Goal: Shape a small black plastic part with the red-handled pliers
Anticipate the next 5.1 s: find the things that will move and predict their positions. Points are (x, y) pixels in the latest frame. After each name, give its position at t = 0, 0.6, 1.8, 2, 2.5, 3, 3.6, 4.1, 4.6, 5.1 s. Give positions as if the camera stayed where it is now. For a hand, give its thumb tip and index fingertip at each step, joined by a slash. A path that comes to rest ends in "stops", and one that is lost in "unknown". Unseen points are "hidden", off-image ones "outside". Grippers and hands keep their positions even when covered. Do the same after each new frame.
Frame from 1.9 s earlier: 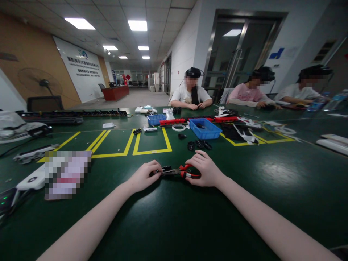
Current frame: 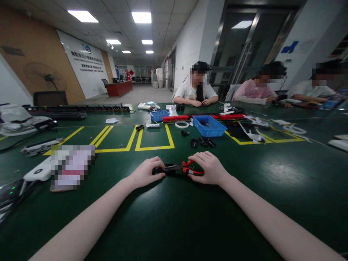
small black plastic part: (159, 170) (159, 170) (161, 171) (159, 168) (166, 163) (166, 164) stops
left hand: (164, 175)/(165, 172) (164, 175)/(164, 172) (165, 173)/(166, 171) (165, 168)/(167, 171) (169, 164)/(170, 165) (170, 165)/(169, 167) (170, 172)/(170, 167) stops
right hand: (190, 174)/(188, 160) (188, 176)/(187, 163) (190, 175)/(187, 163) (191, 175)/(188, 163) (195, 171)/(189, 155) (197, 166)/(188, 153) (193, 170)/(188, 157) (195, 169)/(190, 157) (193, 167)/(190, 155) (192, 167)/(189, 157)

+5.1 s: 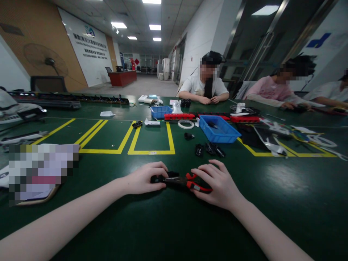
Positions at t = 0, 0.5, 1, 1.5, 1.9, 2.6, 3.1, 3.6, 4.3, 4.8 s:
red-handled needle-nose pliers: (189, 181) (191, 182) (189, 182) (190, 182) (190, 184) (190, 184) (191, 184) (194, 184) (194, 184) (196, 184)
left hand: (165, 187)/(169, 182) (164, 188)/(171, 175) (166, 187)/(172, 175) (165, 186)/(171, 176) (166, 183)/(170, 177) (168, 182)/(169, 178) (167, 181)/(169, 178) (167, 180)/(169, 178) (166, 183)/(166, 185) (167, 183)/(167, 185)
right hand: (195, 185)/(192, 171) (195, 187)/(193, 172) (193, 187)/(192, 173) (194, 188)/(192, 174) (194, 189)/(192, 174) (194, 190)/(191, 175) (196, 189)/(194, 174) (198, 188)/(197, 175) (198, 190)/(196, 176) (202, 188)/(198, 173)

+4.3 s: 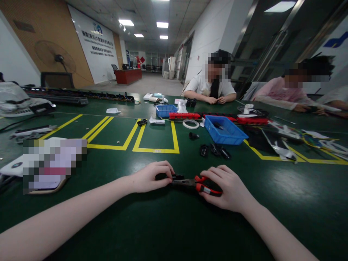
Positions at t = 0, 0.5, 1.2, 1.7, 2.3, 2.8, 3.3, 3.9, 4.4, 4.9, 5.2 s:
left hand: (171, 182)/(170, 183) (171, 182)/(171, 184) (170, 180)/(173, 182) (171, 180)/(173, 183) (170, 190)/(172, 184) stops

